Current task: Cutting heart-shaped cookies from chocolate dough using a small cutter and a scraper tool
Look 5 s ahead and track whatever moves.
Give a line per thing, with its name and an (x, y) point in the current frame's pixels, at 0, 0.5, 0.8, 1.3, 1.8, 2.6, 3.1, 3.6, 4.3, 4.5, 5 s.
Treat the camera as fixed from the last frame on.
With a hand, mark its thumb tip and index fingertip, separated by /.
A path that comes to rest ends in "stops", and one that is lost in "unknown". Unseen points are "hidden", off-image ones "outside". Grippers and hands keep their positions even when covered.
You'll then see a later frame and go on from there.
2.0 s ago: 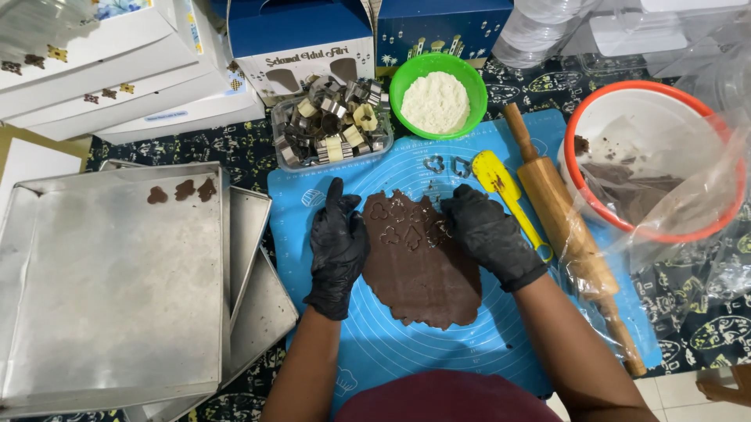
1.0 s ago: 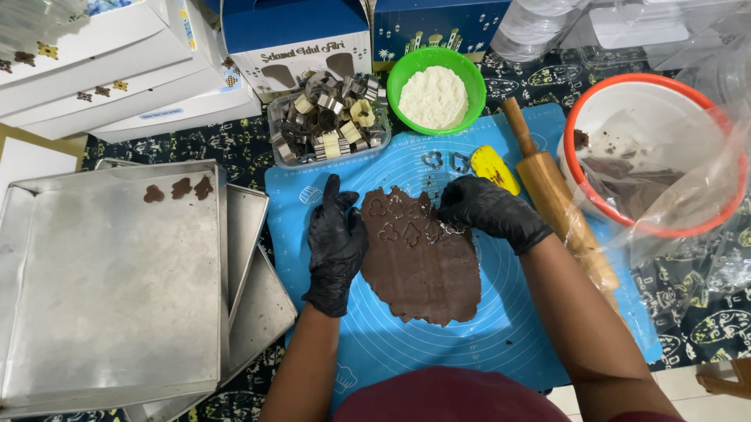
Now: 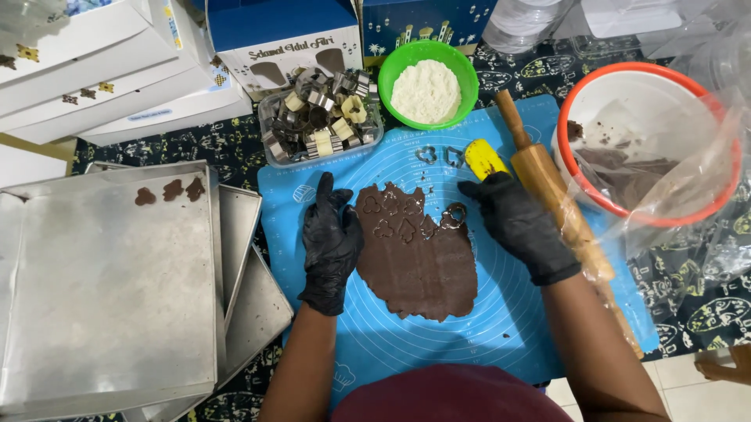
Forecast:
yellow plastic spatula: (489, 165) (489, 165) (489, 165) (489, 165) (489, 165) (489, 165) (489, 165) (484, 177) (378, 243) (366, 247) (360, 249)
left hand: (354, 209)/(350, 190) (353, 207)/(345, 187) (347, 213)/(325, 176) (351, 210)/(350, 190) (347, 208)/(348, 189) (348, 207)/(348, 192) (347, 209)/(346, 188) (335, 198)/(315, 176) (287, 209)/(308, 172) (286, 211)/(311, 171) (300, 206)/(317, 169)
right hand: (468, 200)/(473, 175) (457, 210)/(469, 187) (596, 136)/(594, 124) (429, 202)/(425, 172) (419, 190)/(417, 168) (418, 195)/(422, 176) (452, 177)/(448, 157) (487, 198)/(498, 173) (457, 219)/(465, 193) (446, 220)/(454, 194) (443, 222)/(449, 195)

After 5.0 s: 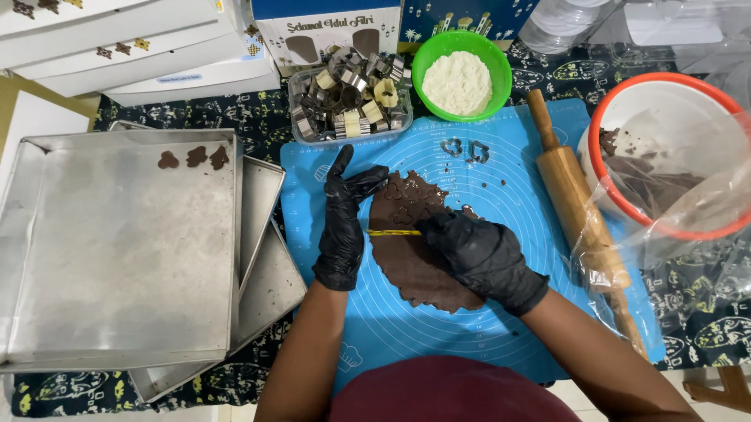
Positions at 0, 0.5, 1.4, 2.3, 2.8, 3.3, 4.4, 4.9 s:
yellow plastic spatula: (406, 233) (417, 238) (439, 237) (474, 238) (513, 238) (541, 168) (522, 180) (522, 180)
left hand: (332, 187)/(349, 151) (333, 185)/(349, 152) (336, 182)/(347, 149) (335, 183)/(347, 150) (334, 182)/(347, 150) (373, 187)/(361, 156) (382, 191)/(367, 165) (378, 188)/(369, 156)
right hand: (465, 219)/(474, 193) (476, 223)/(482, 197) (498, 221)/(502, 194) (532, 216)/(529, 188) (567, 218)/(559, 190) (559, 148)/(543, 130) (480, 194)/(482, 175) (472, 204)/(478, 186)

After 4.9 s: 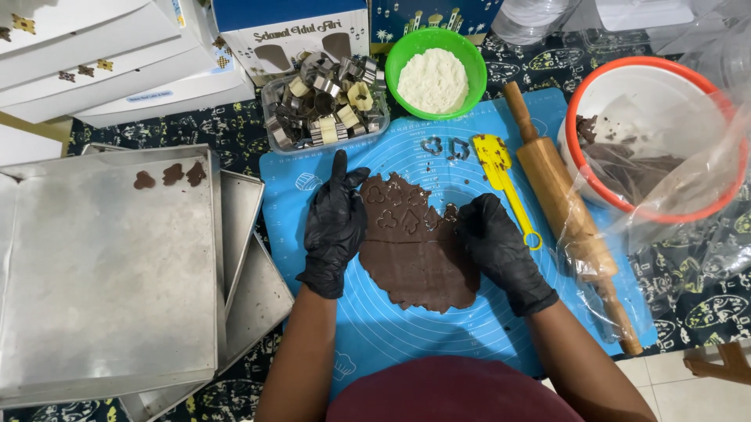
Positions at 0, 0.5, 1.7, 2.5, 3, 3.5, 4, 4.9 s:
right hand: (449, 203)/(454, 185) (442, 205)/(448, 188) (445, 238)/(456, 210) (450, 227)/(448, 224) (444, 235)/(458, 218) (596, 141)/(618, 135) (464, 209)/(477, 185) (441, 218)/(447, 195)

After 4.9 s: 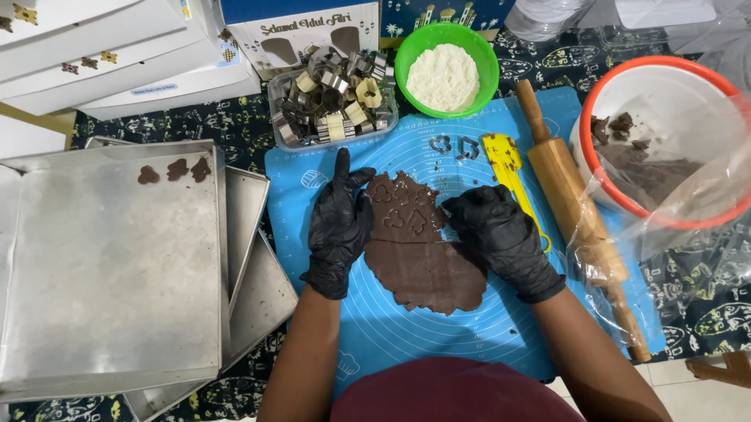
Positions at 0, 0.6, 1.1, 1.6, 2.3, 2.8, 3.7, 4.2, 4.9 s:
yellow plastic spatula: (507, 172) (507, 172) (507, 172) (507, 172) (507, 172) (507, 172) (507, 172) (505, 177) (508, 252)
left hand: (365, 194)/(343, 154) (365, 196)/(342, 154) (364, 196)/(341, 153) (367, 193)/(345, 157) (364, 191)/(342, 157) (380, 185)/(364, 169) (364, 193)/(343, 157) (365, 190)/(344, 157) (364, 198)/(339, 154)
right hand: (449, 216)/(457, 193) (451, 221)/(459, 198) (576, 136)/(573, 168) (564, 171)/(552, 139) (448, 213)/(442, 186) (454, 209)/(438, 184) (478, 190)/(467, 169) (505, 200)/(520, 173) (532, 274)/(523, 243)

